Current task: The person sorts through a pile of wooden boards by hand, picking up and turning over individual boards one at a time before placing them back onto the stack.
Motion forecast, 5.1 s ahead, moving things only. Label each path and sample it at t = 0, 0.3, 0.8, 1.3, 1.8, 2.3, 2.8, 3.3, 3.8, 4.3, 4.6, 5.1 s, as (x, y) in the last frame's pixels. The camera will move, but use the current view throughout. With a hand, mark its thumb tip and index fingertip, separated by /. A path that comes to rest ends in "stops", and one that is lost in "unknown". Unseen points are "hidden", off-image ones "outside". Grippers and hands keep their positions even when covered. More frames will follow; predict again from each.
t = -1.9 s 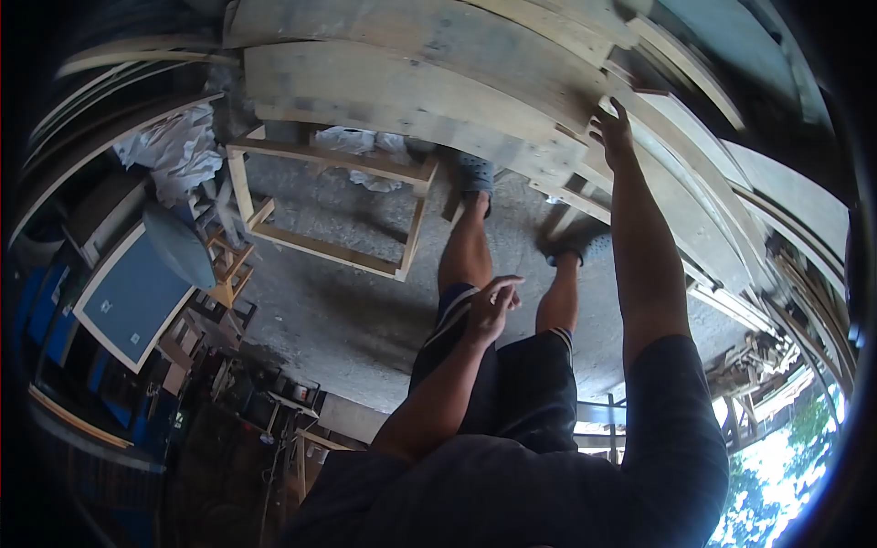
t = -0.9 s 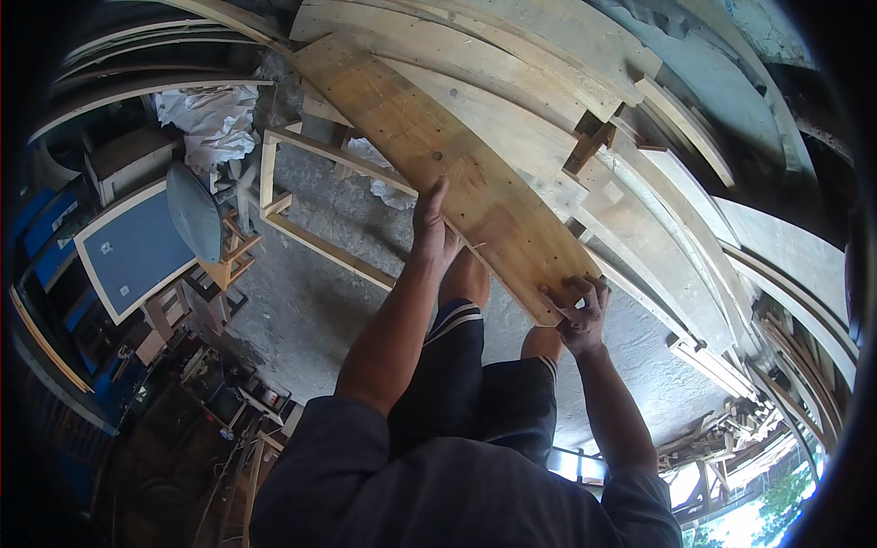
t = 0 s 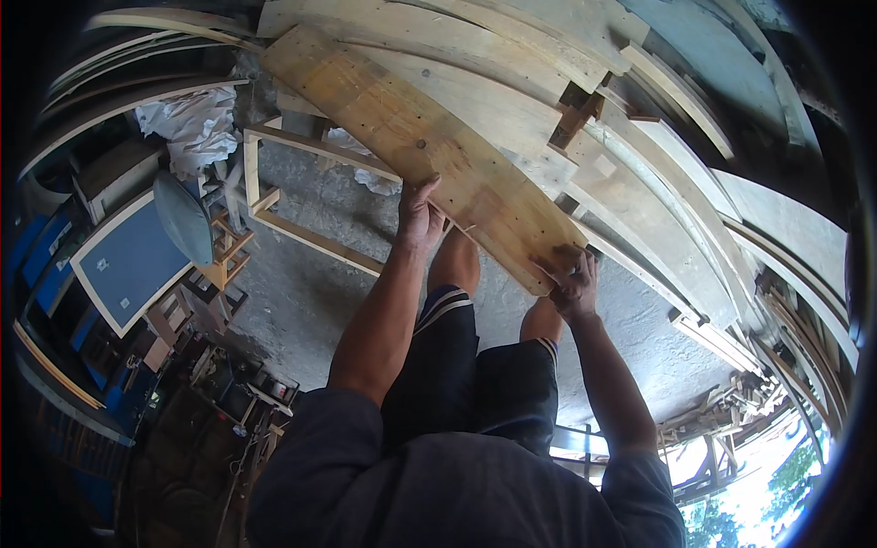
wide board with grey blotches and a brown nail-holed face: (430, 151) (437, 151) (476, 108) (456, 66) (500, 28) (500, 28) hidden hidden hidden hidden hidden hidden
smooth tan board with two knots: (459, 93) (459, 93) (459, 93) (459, 93) (459, 93) (416, 116) (396, 173) (438, 168) (420, 187) (404, 255) (424, 265) (399, 280)
weathered grey-banded board with nail holes: (439, 113) (439, 113) (439, 113) (439, 113) (439, 113) (439, 113) (439, 113) (439, 113) (439, 113) (439, 113) (440, 128) (448, 181)
left hand: (438, 179)/(423, 153) (445, 178)/(433, 151) (434, 139)/(442, 137) (431, 72)/(443, 68) (423, 153)/(423, 152) (412, 170)/(413, 171) (370, 171)/(375, 161) (428, 182)/(433, 170) (406, 205)/(419, 190) (374, 251)/(389, 241) (387, 256)/(407, 247) (372, 279)/(388, 270)
right hand: (558, 277)/(535, 258) (559, 273)/(543, 253) (611, 218)/(614, 207) (614, 178)/(620, 176) (587, 108)/(595, 104) (527, 173)/(526, 162) (503, 275)/(491, 253) (551, 233)/(555, 223) (535, 242)/(542, 231) (562, 189)/(576, 187) (556, 181)/(561, 179) (542, 280)/(545, 269)

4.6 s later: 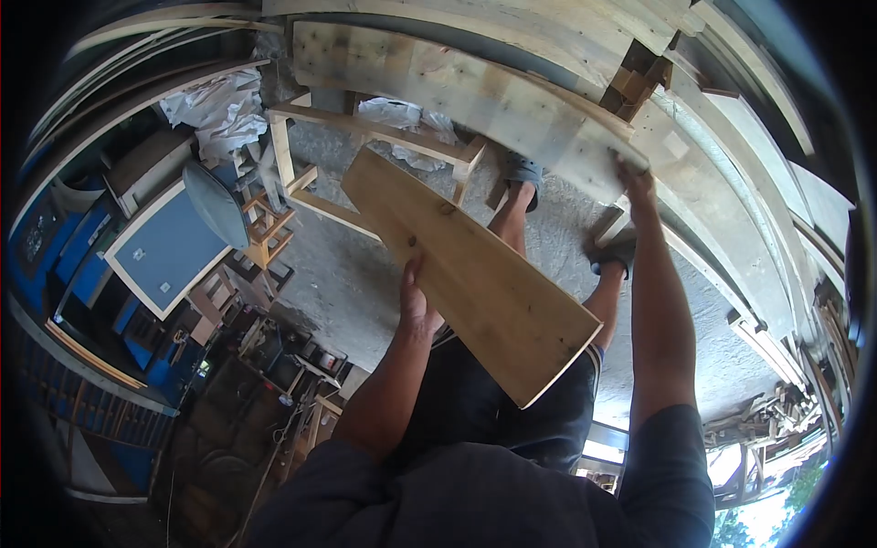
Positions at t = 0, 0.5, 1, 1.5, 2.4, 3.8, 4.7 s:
smooth tan board with two knots: (459, 263) (432, 281) (445, 276) (429, 247) (456, 191) (405, 121) (512, 44)
weathered grey-banded board with nail holes: (473, 96) (499, 170) (508, 148) (463, 89) (470, 104) (524, 128) (524, 128)
left hand: (413, 255)/(438, 242) (395, 281)/(417, 268) (404, 273)/(427, 259) (398, 260)/(417, 244) (444, 209)/(442, 192) (387, 137)/(414, 118) (450, 109)/(447, 109)
right hand: (620, 162)/(626, 159) (599, 285)/(604, 270) (663, 245)/(662, 237) (610, 130)/(634, 132) (588, 176)/(607, 152) (521, 200)/(523, 181) (569, 165)/(588, 128)

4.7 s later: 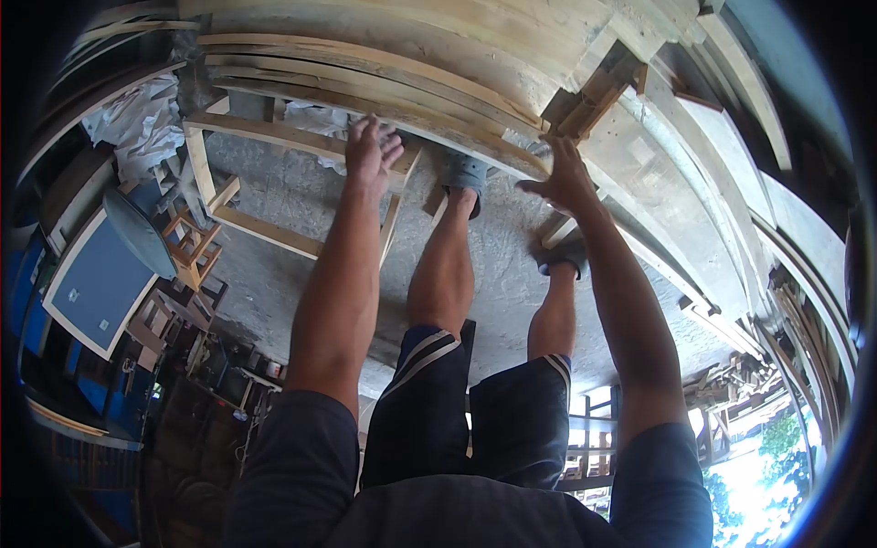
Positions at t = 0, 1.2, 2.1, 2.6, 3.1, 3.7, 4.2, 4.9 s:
smooth tan board with two knots: (411, 19) (411, 19) (411, 19) (411, 19) (411, 19) (411, 19) outside (365, 81)
weathered grey-banded board with nail holes: (391, 112) (409, 119) (399, 105) (429, 109) (401, 84) (431, 59) (398, 12) (398, 12)
left hand: (378, 118)/(375, 116) (372, 112)/(397, 90) (354, 111)/(384, 82) (355, 112)/(387, 85) (368, 84)/(383, 81) (394, 71)/(395, 70) (372, 50)/(362, 54) (359, 107)/(359, 91)
right hand: (522, 181)/(545, 136) (536, 185)/(541, 156) (532, 178)/(547, 155) (541, 166)/(562, 143) (570, 125)/(576, 115) (570, 120)/(577, 108) (566, 34)/(596, 34) (522, 137)/(537, 135)

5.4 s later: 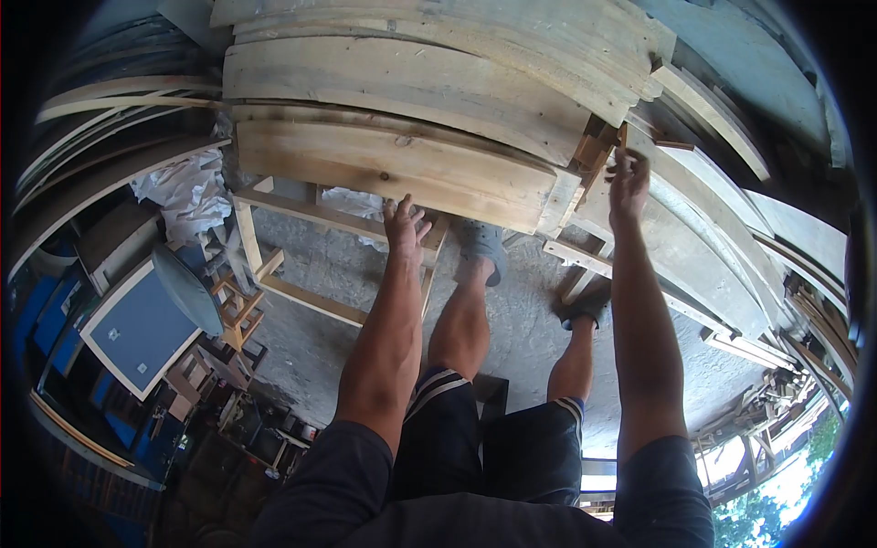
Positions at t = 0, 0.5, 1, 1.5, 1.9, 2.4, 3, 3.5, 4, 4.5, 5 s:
wide board with grey blotches and a brown nail-holed face: (473, 14) (473, 14) (473, 14) (473, 14) (465, 9) (456, 3) outside (384, 105) (404, 152) stops
smooth tan board with two knots: (395, 164) (393, 180) (399, 159) (402, 153) (397, 154) (397, 147) (397, 147) (397, 147) hidden hidden hidden
plain greyish board with small holes: hidden hidden hidden hidden hidden hidden hidden outside outside (468, 2) (445, 36)
left hand: (409, 196)/(397, 196) (402, 190)/(391, 197) (397, 171)/(375, 183) (392, 160)/(380, 156) (335, 191)/(349, 178) (326, 167)/(335, 159) (300, 122)/(329, 109) (346, 127)/(355, 115) (371, 165)/(381, 172) (364, 163)/(386, 184) (348, 163)/(371, 181)
right hand: (616, 151)/(621, 154) (626, 78)/(640, 87) (561, 196)/(584, 189) (556, 198)/(581, 182) (564, 192)/(576, 184) (579, 192)/(593, 184) (623, 71)/(629, 81) (542, 226)/(553, 210) (591, 172)/(608, 160) (633, 101)/(644, 104) (589, 140)/(577, 133)

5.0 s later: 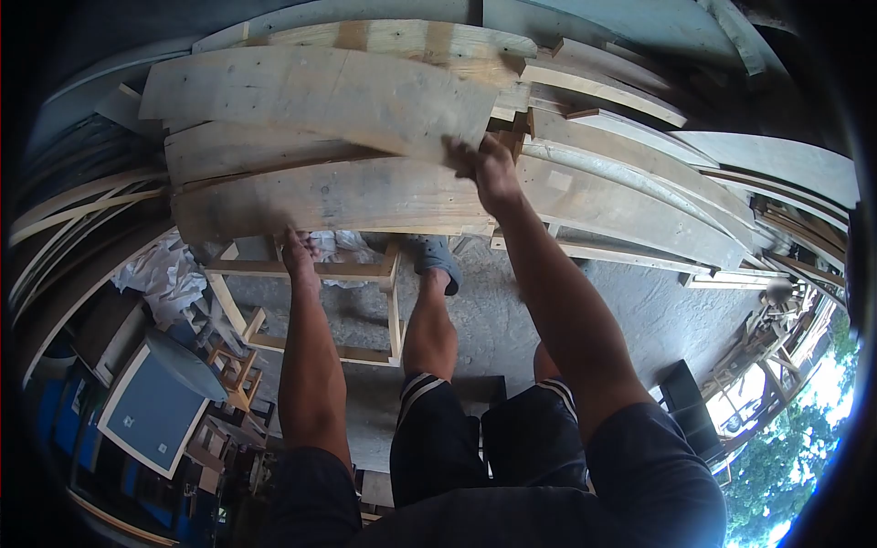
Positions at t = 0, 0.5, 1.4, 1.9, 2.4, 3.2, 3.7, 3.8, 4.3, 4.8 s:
plain greyish board with small holes: (326, 96) (316, 193) (328, 199) (328, 199) (328, 199) hidden hidden hidden hidden hidden
yellowish board with brown stripes: (397, 41) (397, 41) (314, 79) (321, 88) (314, 145) (278, 232) (378, 305) stops
pale board with rounded corners and a slot: hidden hidden hidden hidden (402, 67) (402, 67) (320, 83) (320, 88) (303, 229) (333, 337)
left hand: (284, 225)/(309, 233) (300, 222)/(313, 198) (315, 202)/(341, 215) (317, 174)/(342, 175) (272, 184)/(303, 170) (325, 225)/(350, 230) (317, 243)/(339, 259) (313, 248)/(333, 262) (248, 226)/(281, 202) (341, 263)/(361, 237)
right hand: (460, 151)/(455, 146) (459, 267)/(467, 243) (512, 105)/(514, 103) (506, 108)/(523, 111) (487, 203)/(481, 183) (502, 203)/(513, 195) (497, 101)/(501, 110) (498, 106)/(500, 117) (434, 334)/(442, 320) (566, 381)/(569, 364)

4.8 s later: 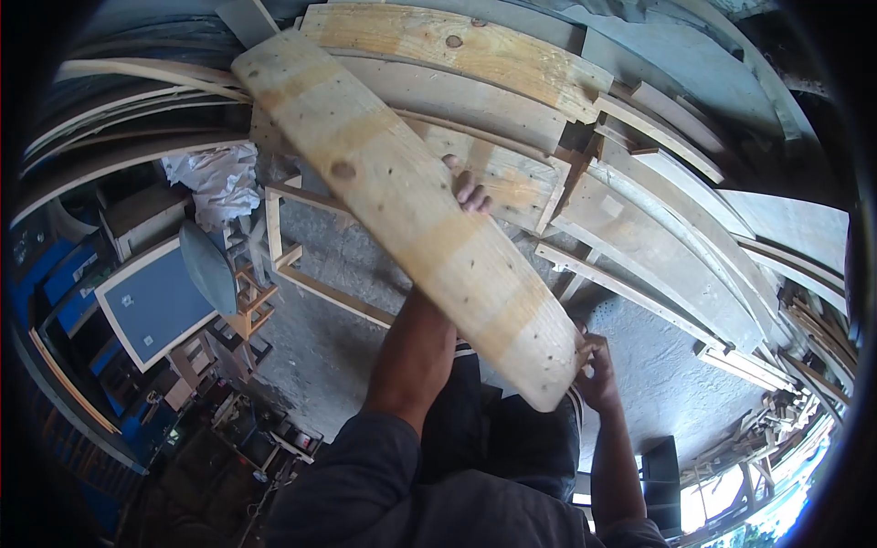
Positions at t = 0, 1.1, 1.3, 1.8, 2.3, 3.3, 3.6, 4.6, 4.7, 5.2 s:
pale board with rounded corners and a slot: (408, 212) (606, 241) (610, 261) (606, 268) (590, 267) (636, 308) (677, 362) (826, 253) stops
left hand: (425, 178)/(451, 161) (602, 323)/(609, 278) (629, 322)/(611, 267) (631, 322)/(605, 271) unknown
right hand: (574, 364)/(582, 347) (670, 426)/(654, 404) (669, 420)/(652, 399) (646, 410)/(632, 400) (645, 411)/(632, 404) (660, 434)/(655, 414) (706, 432)/(704, 411) unknown

